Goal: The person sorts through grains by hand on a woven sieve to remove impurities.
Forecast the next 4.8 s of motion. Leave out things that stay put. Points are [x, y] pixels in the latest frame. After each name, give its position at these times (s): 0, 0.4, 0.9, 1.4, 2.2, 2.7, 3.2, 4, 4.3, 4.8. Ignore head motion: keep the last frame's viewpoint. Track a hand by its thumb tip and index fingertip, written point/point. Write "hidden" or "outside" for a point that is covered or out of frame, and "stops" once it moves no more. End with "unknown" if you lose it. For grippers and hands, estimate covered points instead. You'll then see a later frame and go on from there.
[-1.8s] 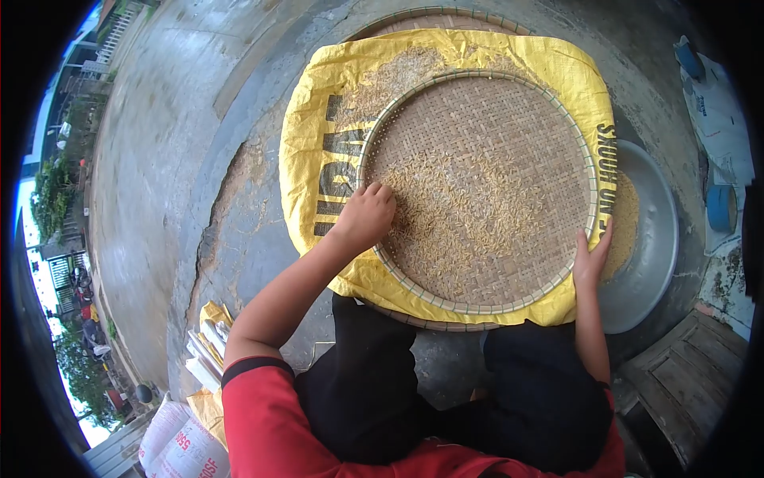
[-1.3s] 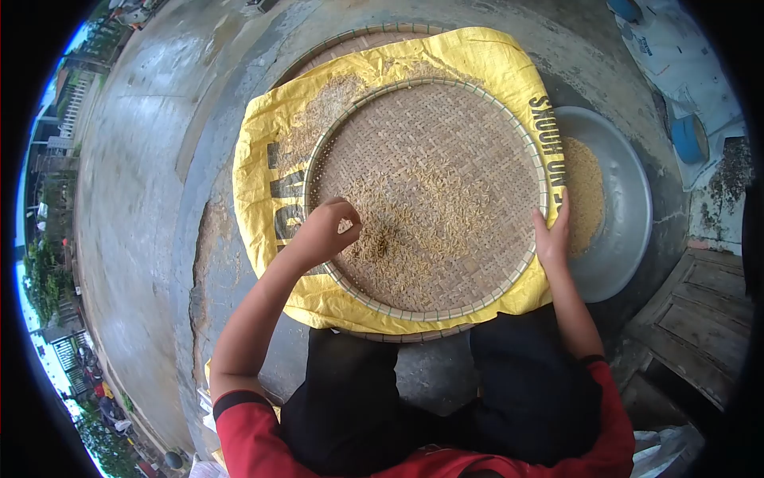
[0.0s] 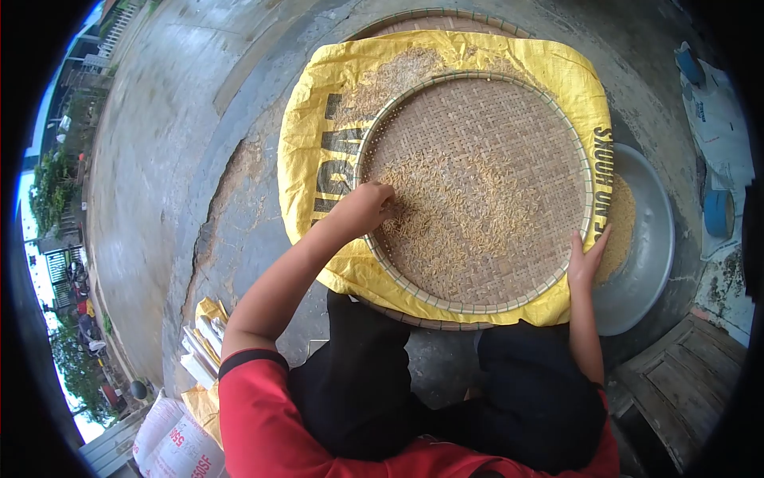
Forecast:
round woven bamboo sieve: [474, 192] [474, 192] [474, 192] [474, 192] [474, 192] [474, 192] [474, 192] [455, 173] [453, 166] [454, 166]
left hand: [388, 212]/[388, 203] [377, 227]/[376, 218] [383, 215]/[383, 215] [468, 190]/[471, 170] [390, 174]/[383, 140] [384, 172]/[382, 145] [380, 170]/[381, 151] [353, 131]/[345, 115] [343, 94]/[334, 78] [333, 106]/[335, 90]
right hand: [577, 232]/[610, 224] [577, 231]/[609, 221] [577, 232]/[610, 222] [576, 232]/[611, 223] [527, 239]/[528, 210] [423, 230]/[419, 217] [500, 209]/[491, 198] [580, 199]/[586, 199] [573, 187]/[580, 190] [573, 187]/[578, 192]

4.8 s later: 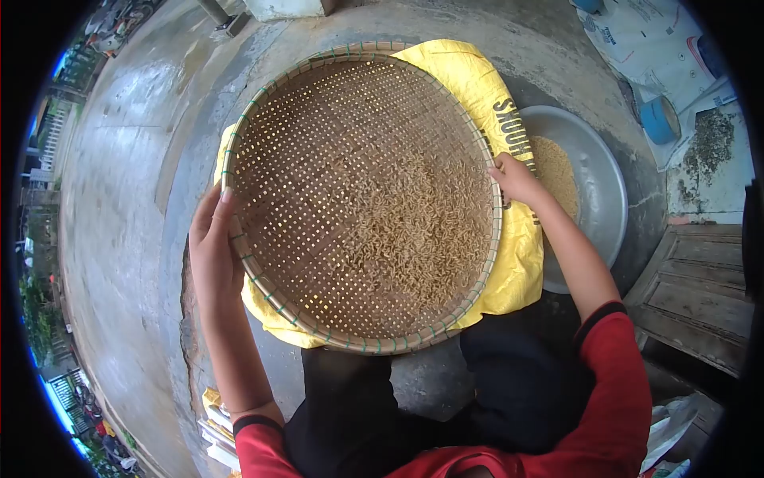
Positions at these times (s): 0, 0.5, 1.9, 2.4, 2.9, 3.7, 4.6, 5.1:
round woven bamboo sieve: [362, 201] [363, 202] [385, 206] stops
left hand: [226, 199]/[229, 181] [229, 214]/[230, 196] [298, 228]/[280, 209] [299, 228]/[284, 212] stops
right hand: [489, 170]/[497, 172] [488, 170]/[497, 171] [479, 235]/[480, 229] [558, 198]/[560, 189] [470, 238]/[472, 233] [486, 234]/[480, 220] [519, 215]/[518, 210] [518, 213]/[516, 196]

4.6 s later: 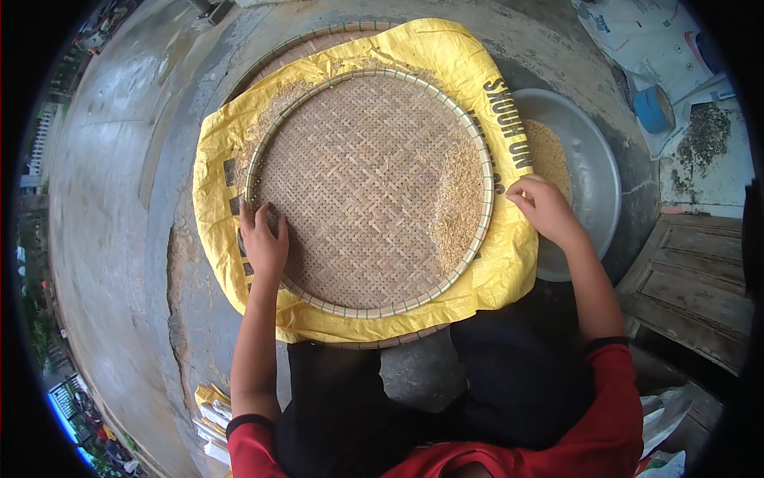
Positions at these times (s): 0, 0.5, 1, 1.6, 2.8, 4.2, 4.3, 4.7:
right hand: [511, 202]/[510, 196] [509, 199]/[508, 182] [473, 227]/[476, 223] [546, 205]/[551, 204] [472, 238]/[476, 235] [470, 237]/[472, 231] [469, 236]/[471, 231] [479, 227]/[479, 225]

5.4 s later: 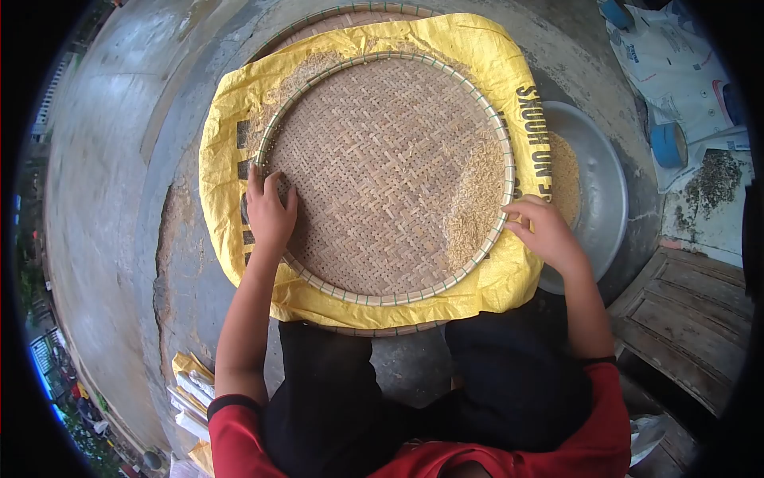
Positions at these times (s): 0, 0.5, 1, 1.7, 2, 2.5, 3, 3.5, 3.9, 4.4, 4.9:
right hand: [512, 226]/[511, 211] [485, 230]/[486, 228] [514, 221]/[520, 218] [574, 211]/[582, 212] [552, 197]/[562, 194] [479, 241]/[481, 234] [481, 244]/[487, 238] [481, 243]/[484, 241] [579, 220]/[582, 214] [477, 250]/[482, 245] [479, 241]/[481, 241]

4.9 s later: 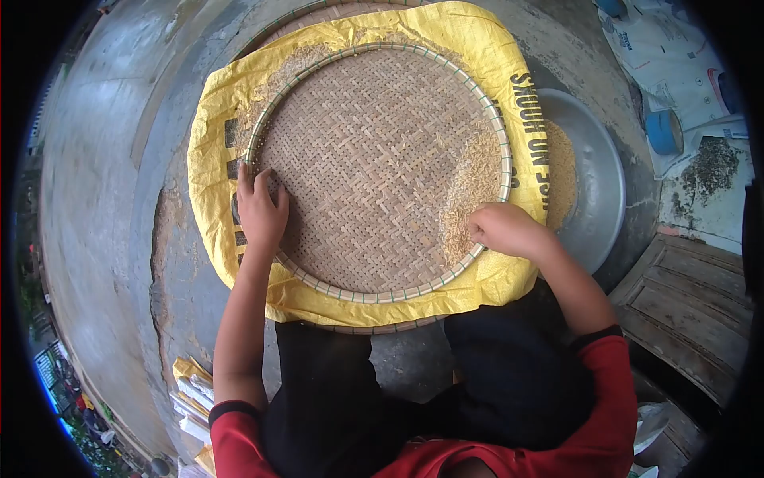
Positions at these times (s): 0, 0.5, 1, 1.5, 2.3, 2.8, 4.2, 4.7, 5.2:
right hand: [477, 233]/[478, 233] [568, 218]/[570, 217] [560, 189]/[556, 174] [467, 249]/[476, 237] [530, 226]/[533, 225] [510, 213]/[510, 204] [470, 242]/[473, 239] stops

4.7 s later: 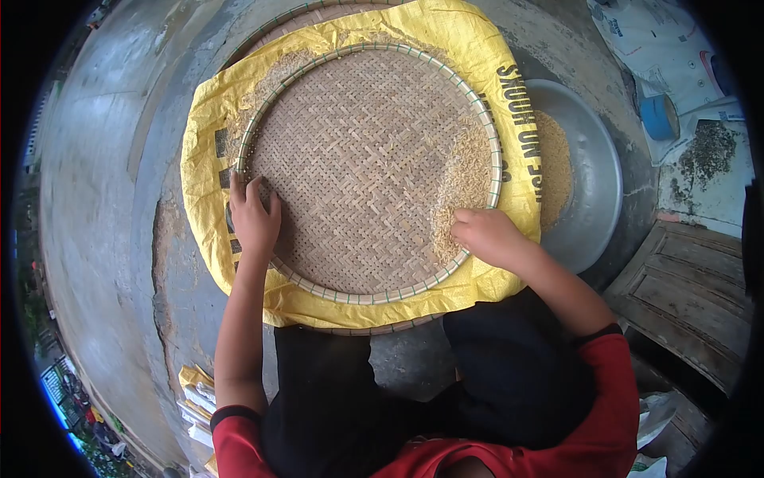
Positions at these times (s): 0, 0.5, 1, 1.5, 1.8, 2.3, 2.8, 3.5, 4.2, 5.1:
right hand: [466, 237]/[466, 237] [462, 237]/[466, 235] [566, 208]/[568, 207] [464, 235]/[464, 232] [467, 234]/[465, 231] [571, 197]/[570, 196] [497, 179]/[499, 169] [467, 226]/[475, 210] [474, 171]/[478, 142] [461, 175]/[479, 137]

